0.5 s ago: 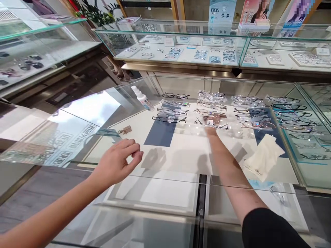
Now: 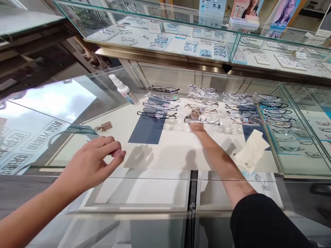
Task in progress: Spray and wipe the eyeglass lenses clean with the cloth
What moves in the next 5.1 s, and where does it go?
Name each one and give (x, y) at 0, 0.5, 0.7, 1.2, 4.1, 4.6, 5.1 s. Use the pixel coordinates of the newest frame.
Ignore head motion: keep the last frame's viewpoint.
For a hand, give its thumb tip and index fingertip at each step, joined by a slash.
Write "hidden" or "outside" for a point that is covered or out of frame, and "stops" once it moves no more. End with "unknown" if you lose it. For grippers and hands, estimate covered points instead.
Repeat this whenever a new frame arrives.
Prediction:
brown cleaning cloth: (195, 116) (207, 123) (179, 124) (220, 130) hidden (165, 119) (164, 113)
left hand: (123, 150)/(113, 161) (128, 147)/(116, 155) (126, 146)/(116, 154) (117, 148)/(113, 149) (127, 149)/(118, 158) (130, 148)/(120, 155) (129, 148)/(121, 155)
right hand: (189, 120)/(190, 114) (199, 124)/(202, 119) (179, 128)/(179, 120) (218, 133)/(216, 125) unknown

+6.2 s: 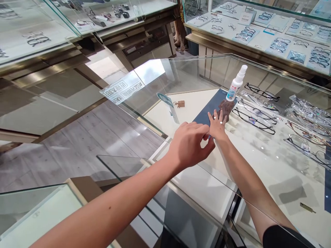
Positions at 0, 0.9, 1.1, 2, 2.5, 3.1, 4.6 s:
brown cleaning cloth: (226, 110) (227, 111) (227, 111) (226, 112) (225, 111) (224, 109) (213, 107)
right hand: (202, 126)/(209, 112) (203, 127)/(210, 113) (203, 127)/(210, 113) (204, 132)/(206, 119) (205, 131)/(205, 119) (213, 117)/(218, 107) (210, 114)/(210, 107)

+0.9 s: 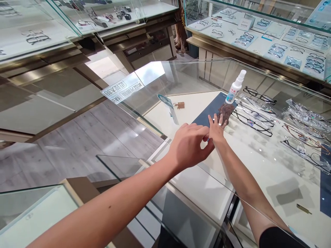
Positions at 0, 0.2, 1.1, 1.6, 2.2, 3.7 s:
brown cleaning cloth: (226, 113) (225, 113) (225, 114) (224, 113) (223, 111) (213, 109)
right hand: (202, 129)/(209, 115) (202, 129)/(209, 115) (203, 134)/(205, 121) (204, 132)/(204, 121) (212, 119)/(218, 109) (209, 116)/(209, 108)

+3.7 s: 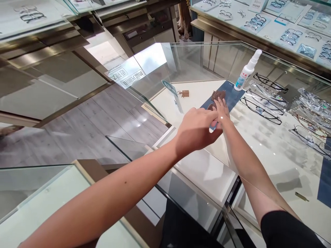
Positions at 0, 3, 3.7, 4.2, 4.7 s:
right hand: (214, 106)/(214, 99) (211, 122)/(214, 109) unknown

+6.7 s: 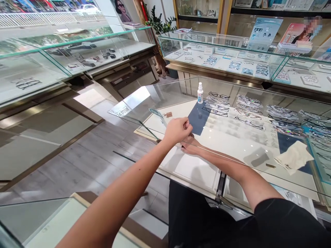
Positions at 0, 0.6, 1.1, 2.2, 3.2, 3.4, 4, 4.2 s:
brown cleaning cloth: (187, 140) (203, 140) (235, 150) (219, 112) (171, 113) stops
left hand: (189, 127)/(186, 128) (186, 125)/(183, 127) (184, 123)/(182, 126) (187, 119)/(186, 123) (182, 120)/(180, 123) (197, 120)/(195, 122) (308, 138)/(300, 134) (304, 139)/(298, 134)
right hand: (180, 148)/(179, 144) (203, 157)/(199, 147) (235, 169)/(231, 157) (221, 99)/(214, 100) outside outside outside outside

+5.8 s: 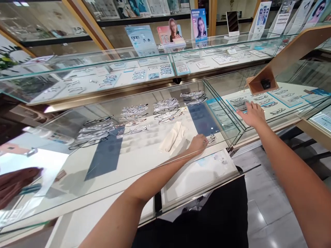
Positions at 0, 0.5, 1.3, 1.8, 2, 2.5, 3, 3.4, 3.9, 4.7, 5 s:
bunch of thin-framed eyeglasses: (209, 140) (209, 129) (209, 131) (208, 129) (209, 129) (209, 128) (206, 127) stops
bunch of dark-framed eyeglasses: (194, 97) (194, 97) (194, 97) (194, 97) (194, 97) (194, 97) (194, 97) (194, 97) (194, 97) (198, 98) (201, 105)
left hand: (207, 142)/(207, 144) (209, 131)/(207, 133) (203, 127)/(205, 131) (205, 126)/(206, 128) (210, 133)/(208, 133) (210, 132)/(209, 133) (230, 156)/(229, 156) (250, 174)/(246, 172) (204, 89)/(203, 93) (196, 103)/(193, 103) (197, 110)/(196, 111)

